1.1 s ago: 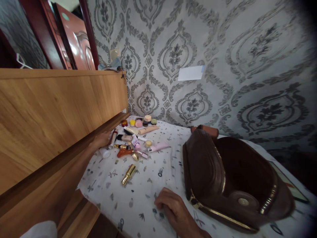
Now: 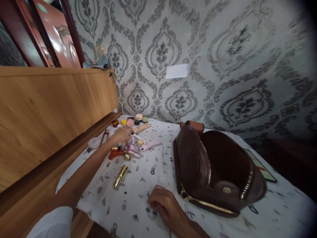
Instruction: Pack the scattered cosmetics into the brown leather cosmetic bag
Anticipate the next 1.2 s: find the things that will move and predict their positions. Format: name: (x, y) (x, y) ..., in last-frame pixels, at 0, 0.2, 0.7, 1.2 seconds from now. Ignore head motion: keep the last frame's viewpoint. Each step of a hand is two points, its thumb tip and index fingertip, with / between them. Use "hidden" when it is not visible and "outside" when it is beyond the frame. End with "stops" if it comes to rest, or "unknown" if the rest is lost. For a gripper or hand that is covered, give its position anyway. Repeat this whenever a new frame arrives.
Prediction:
gold cosmetic tube: (120, 177) (120, 177) (120, 177) (117, 150)
pale pink squeeze tube: (151, 144) (153, 146) (149, 137) (149, 137)
left hand: (132, 138)/(134, 133) (147, 150)/(152, 143) (140, 147)/(140, 145) (117, 155)/(121, 149)

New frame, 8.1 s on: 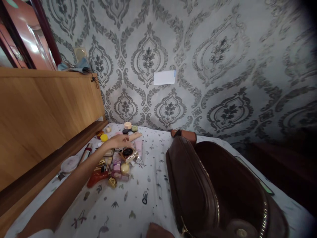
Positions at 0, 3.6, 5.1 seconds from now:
square gold compact with glitter lid: (129, 154) (168, 196) (196, 214)
left hand: (130, 143)/(128, 140) (156, 202)/(177, 198) outside/(177, 183)

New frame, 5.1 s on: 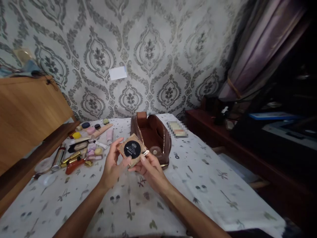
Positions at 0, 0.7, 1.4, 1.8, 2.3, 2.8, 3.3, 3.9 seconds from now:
square gold compact with glitter lid: (132, 150) (140, 144) (138, 146) (139, 144) (144, 146) (142, 146) (141, 147) (158, 135)
left hand: (130, 155)/(122, 138) (131, 144)/(130, 136) (130, 149)/(124, 139) (129, 152)/(127, 141) (132, 155)/(137, 148) (133, 153)/(131, 141) (134, 152)/(129, 139) (139, 153)/(145, 142)
right hand: (141, 155)/(135, 152) (149, 147)/(143, 147) (150, 147)/(143, 151) (149, 157)/(149, 140) (147, 161)/(153, 136) (140, 163)/(152, 136) (140, 162)/(149, 140) (161, 143)/(166, 136)

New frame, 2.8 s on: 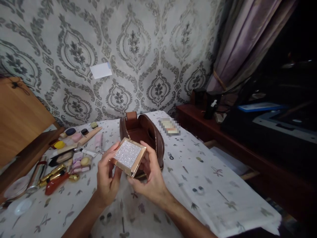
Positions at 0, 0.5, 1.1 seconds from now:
square gold compact with glitter lid: (129, 157) (128, 157) (147, 140)
left hand: (120, 166)/(115, 152) (121, 164)/(113, 150) (129, 163)/(134, 150)
right hand: (128, 177)/(140, 142) (128, 175)/(136, 148) (150, 150)/(156, 140)

